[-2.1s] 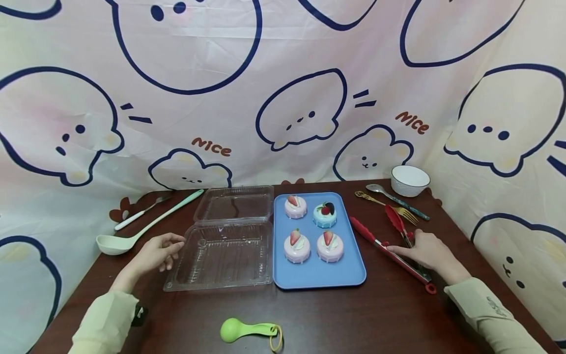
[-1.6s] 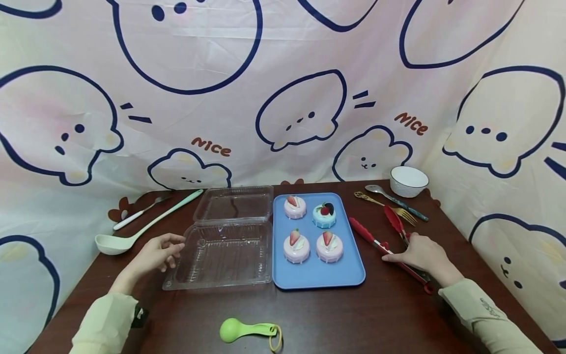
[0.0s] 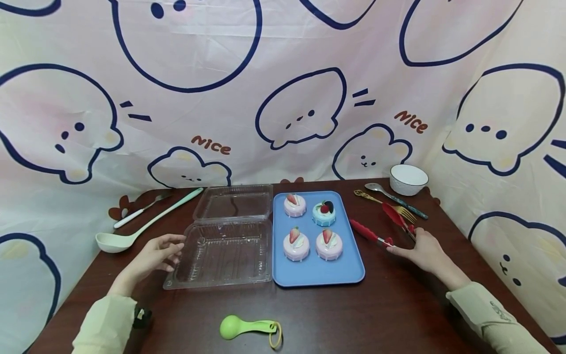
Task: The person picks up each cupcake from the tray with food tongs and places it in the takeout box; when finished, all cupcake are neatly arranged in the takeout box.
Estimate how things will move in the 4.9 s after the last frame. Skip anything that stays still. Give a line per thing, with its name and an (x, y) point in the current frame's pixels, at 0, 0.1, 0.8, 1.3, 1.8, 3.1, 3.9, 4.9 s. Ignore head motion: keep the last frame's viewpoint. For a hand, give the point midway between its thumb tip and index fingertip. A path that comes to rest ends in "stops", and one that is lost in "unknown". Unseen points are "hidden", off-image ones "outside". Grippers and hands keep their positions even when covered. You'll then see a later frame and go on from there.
red food tongs: (395, 236) (396, 236) (394, 232) (385, 233) (369, 255) (366, 257) (345, 230) (257, 250)
pink strawberry cupcake: (329, 245) (329, 245) (329, 245) (329, 245) (329, 245) (329, 244) (303, 210) (216, 240)
right hand: (396, 241) (397, 240) (396, 233) (387, 235) (373, 260) (369, 261) (347, 235) (258, 253)

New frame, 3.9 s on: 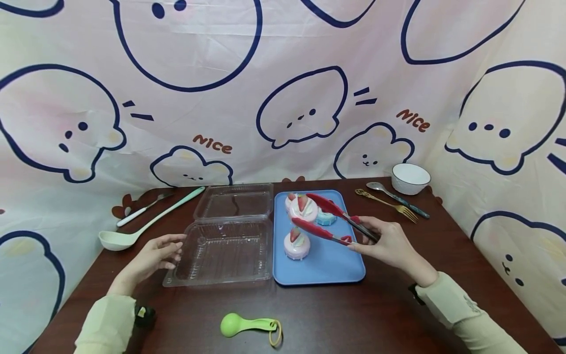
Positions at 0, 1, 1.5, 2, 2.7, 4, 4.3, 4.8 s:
red food tongs: (346, 229) (257, 248) (243, 247) (238, 247) (237, 246) (262, 230) (302, 226) (331, 251)
pink strawberry cupcake: (303, 209) (216, 238) (206, 240) (206, 243) stops
right hand: (347, 235) (259, 252) (241, 248) (237, 248) (236, 251) (263, 236) (303, 231) (332, 255)

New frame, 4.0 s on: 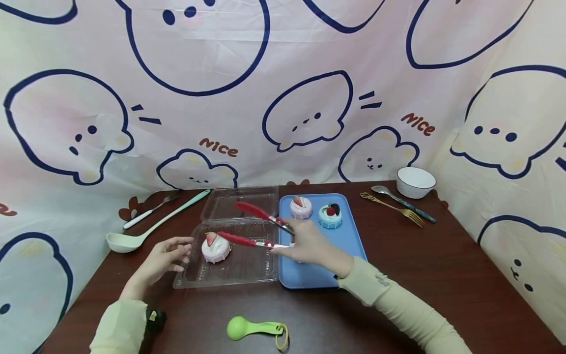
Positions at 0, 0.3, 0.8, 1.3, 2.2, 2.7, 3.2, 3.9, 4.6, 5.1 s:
red food tongs: (269, 232) (309, 228) (337, 254) (338, 261) (339, 260) (341, 241) (301, 250) (267, 262) (260, 258) (259, 259)
pink strawberry cupcake: (303, 245) (303, 245) (303, 245) (303, 245) (304, 246) (302, 217) (257, 235) (225, 260) stops
right hand: (269, 238) (309, 234) (338, 258) (338, 266) (340, 266) (340, 246) (300, 255) (268, 266) (259, 258) (258, 260)

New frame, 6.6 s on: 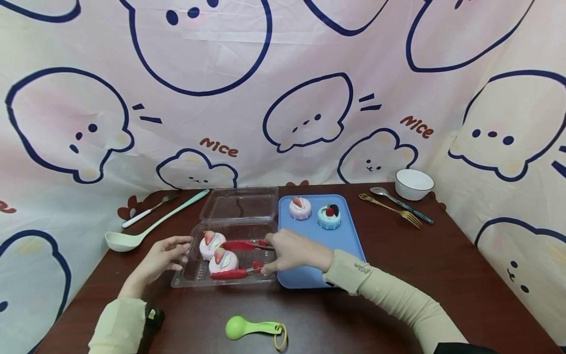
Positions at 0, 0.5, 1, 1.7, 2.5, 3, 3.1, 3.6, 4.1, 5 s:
red food tongs: (258, 258) (259, 254) (286, 227) (352, 220) (359, 229) (359, 230) (360, 230) (360, 230) (357, 223) (312, 226)
blue berry cupcake: (329, 216) (329, 216) (329, 216) (329, 216) (329, 216) (330, 215) (330, 215) (331, 215) (325, 204) (272, 207)
right hand: (257, 260) (259, 255) (285, 232) (351, 226) (360, 234) (360, 235) (360, 235) (360, 235) (355, 228) (312, 231)

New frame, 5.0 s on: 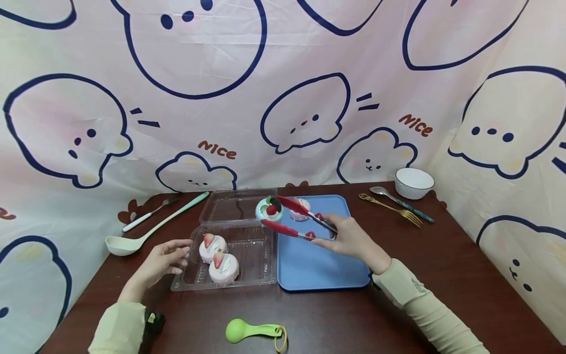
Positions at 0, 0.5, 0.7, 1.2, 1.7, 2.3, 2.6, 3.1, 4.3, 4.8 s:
red food tongs: (310, 227) (288, 239) (282, 241) (275, 244) (274, 244) (270, 244) (271, 245) (271, 245) (276, 237) (314, 214)
blue berry cupcake: (269, 209) (246, 228) (243, 232) (239, 239) (238, 241) (239, 241) (238, 241) (240, 243) stops
right hand: (310, 232) (287, 242) (282, 244) (277, 250) (275, 250) (273, 252) (272, 251) (272, 251) (277, 244) (313, 221)

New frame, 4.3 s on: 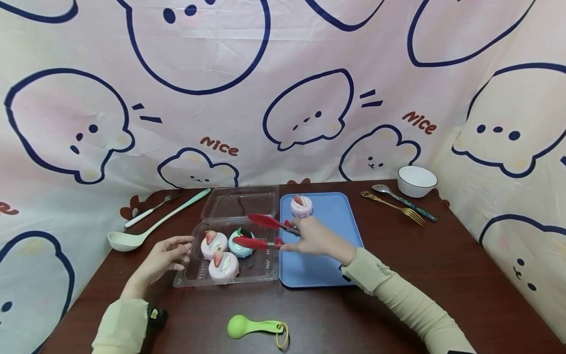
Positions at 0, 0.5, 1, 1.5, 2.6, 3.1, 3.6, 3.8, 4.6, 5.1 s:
red food tongs: (279, 234) (317, 212) (330, 213) (330, 214) (332, 215) (328, 217) (313, 231) (307, 241) (299, 254) (298, 255)
pink strawberry cupcake: (302, 206) (302, 206) (302, 206) (302, 206) (303, 204) (291, 201) (268, 219) (261, 230) (253, 249) (252, 252)
right hand: (279, 242) (315, 218) (330, 221) (329, 222) (330, 222) (326, 221) (312, 237) (306, 247) (299, 258) (297, 257)

